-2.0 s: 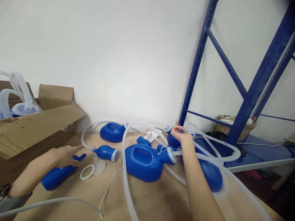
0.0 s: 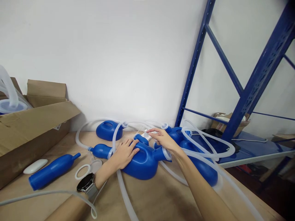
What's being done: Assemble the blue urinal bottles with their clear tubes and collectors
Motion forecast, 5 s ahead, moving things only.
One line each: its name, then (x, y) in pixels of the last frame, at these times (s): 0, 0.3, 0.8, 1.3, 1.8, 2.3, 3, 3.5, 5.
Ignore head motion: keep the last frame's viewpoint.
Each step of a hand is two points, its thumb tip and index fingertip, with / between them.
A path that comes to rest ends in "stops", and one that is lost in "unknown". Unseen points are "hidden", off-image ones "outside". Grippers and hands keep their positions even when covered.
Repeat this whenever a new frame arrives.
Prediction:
blue urinal bottle: (142, 161) (141, 162) (139, 159) (140, 160) (139, 160) (139, 158) (136, 156) (134, 155) (137, 156)
clear cap with attached tube: (167, 153) (167, 153) (197, 150) (176, 158) stops
white plastic ring: hidden hidden (164, 148) (164, 148) (163, 149) (162, 147) (159, 144) stops
left hand: (139, 148)/(139, 141) (138, 147)/(139, 141) (136, 145)/(137, 140) (136, 146)/(138, 140) (135, 147)/(137, 140) (135, 146)/(137, 140) (131, 143)/(134, 137) (131, 143)/(131, 137) (143, 164)/(144, 143)
right hand: (147, 133)/(146, 134) (149, 132)/(147, 132) (179, 125)/(174, 127) (161, 140)/(159, 130) (164, 161)/(154, 142) (164, 158)/(155, 145) (157, 154)/(152, 142) (155, 153)/(152, 142) (153, 153)/(162, 151)

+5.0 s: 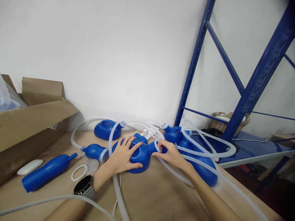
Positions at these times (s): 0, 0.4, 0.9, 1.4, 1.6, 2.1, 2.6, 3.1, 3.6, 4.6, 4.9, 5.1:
blue collector cup with handle: (47, 172) (47, 172) (47, 172) (47, 172) (47, 172) (47, 172) (47, 172) (47, 172) (47, 172) (77, 163) (134, 174) (146, 176)
white plastic ring: (157, 146) (157, 147) (158, 148) (157, 148) (157, 148) (158, 146) (157, 144) (139, 168) (130, 189) (133, 189) (134, 192) (134, 192)
white plastic ring: (79, 173) (79, 173) (79, 173) (79, 173) (79, 173) (79, 173) (79, 173) (79, 173) (81, 170) (75, 164) (132, 180) (145, 179)
left hand: (142, 165)/(142, 143) (142, 166)/(142, 143) (142, 166)/(143, 143) (141, 167)/(143, 144) (141, 167)/(143, 144) (142, 167)/(143, 143) (142, 168)/(143, 143) (139, 150)/(141, 139) (82, 173)/(86, 164) (71, 160)/(75, 158) (128, 168)/(130, 160) (145, 167)/(147, 162)
right hand: (151, 153)/(161, 151) (150, 155)/(162, 152) (151, 155)/(162, 153) (150, 155)/(162, 153) (150, 155)/(163, 153) (153, 147)/(164, 151) (155, 140)/(160, 148) (136, 176)/(139, 179) (131, 194)/(125, 190) (132, 186)/(128, 168) (140, 183)/(135, 159) (149, 165)/(142, 160)

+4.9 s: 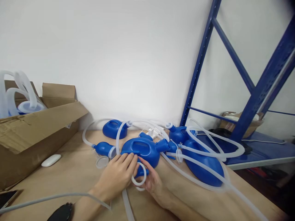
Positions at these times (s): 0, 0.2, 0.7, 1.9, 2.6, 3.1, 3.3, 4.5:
blue collector cup with handle: (141, 169) (152, 171) (149, 159) (148, 164) (148, 174) (152, 178) (151, 177) (151, 173)
white plastic ring: (139, 174) (151, 174) (124, 146) (135, 157) (139, 163) (141, 168) (141, 170) (139, 175)
translucent round lid with strap: (102, 162) (102, 162) (102, 162) (102, 162) (102, 162) (102, 162) (102, 162) (119, 162)
left hand: (135, 164)/(137, 157) (151, 163)/(153, 159) (122, 144)/(130, 133) (139, 157)/(143, 146) (148, 155)/(153, 156) (147, 167)/(157, 148) (145, 162)/(154, 142) (119, 162)/(123, 161)
right hand: (146, 177)/(141, 156) (155, 162)/(148, 157) (158, 154)/(149, 151) (155, 161)/(149, 155) (152, 173)/(146, 160) (153, 180)/(148, 164) (152, 173)/(146, 162) (157, 171)/(149, 158)

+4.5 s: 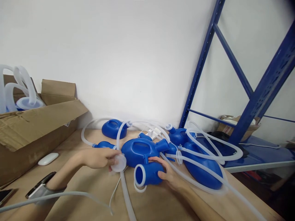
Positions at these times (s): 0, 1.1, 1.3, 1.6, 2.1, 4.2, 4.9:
blue collector cup with handle: (151, 174) (148, 180) (150, 183) (151, 181) (154, 172) (150, 179) (151, 179)
white plastic ring: (140, 176) (133, 175) (134, 177) hidden hidden hidden hidden
translucent round lid with strap: (118, 163) (133, 174) (136, 176) (137, 171) (148, 167) (137, 163) (143, 171)
left hand: (120, 162)/(123, 161) (139, 157)/(149, 158) (141, 161)/(153, 154) (140, 154)/(150, 158) (152, 172)/(157, 162) (151, 156)/(137, 168) (152, 163)/(149, 179)
right hand: (158, 172)/(149, 159) (144, 194)/(150, 168) (142, 193)/(153, 171) (145, 189)/(157, 171) (147, 178)/(153, 159) (146, 186)/(151, 167) (149, 169)/(145, 172)

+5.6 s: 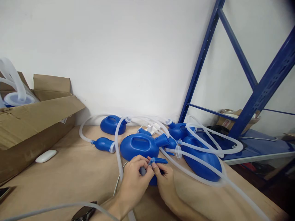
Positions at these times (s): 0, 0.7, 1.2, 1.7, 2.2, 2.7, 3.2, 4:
blue collector cup with handle: (152, 177) (152, 184) (148, 183) (149, 185) (146, 171) (99, 172) (100, 172) (102, 172)
white plastic ring: (139, 183) (139, 183) (139, 183) (139, 183) (139, 183) (140, 178) (167, 142) (162, 141)
translucent round lid with strap: (143, 171) (141, 188) (138, 189) (140, 195) (135, 166) (99, 151) (97, 154) (95, 158)
left hand: (150, 165)/(148, 174) (148, 169)/(149, 173) (150, 159)/(148, 162) (149, 165)/(153, 170) (139, 180)/(151, 152) (104, 159)/(111, 149) unknown
right hand: (152, 161)/(146, 169) (152, 166)/(152, 180) (151, 167)/(148, 181) (151, 168)/(146, 178) (149, 166)/(146, 157) (139, 185)/(134, 170) (168, 140)/(166, 135) (155, 143)/(156, 134)

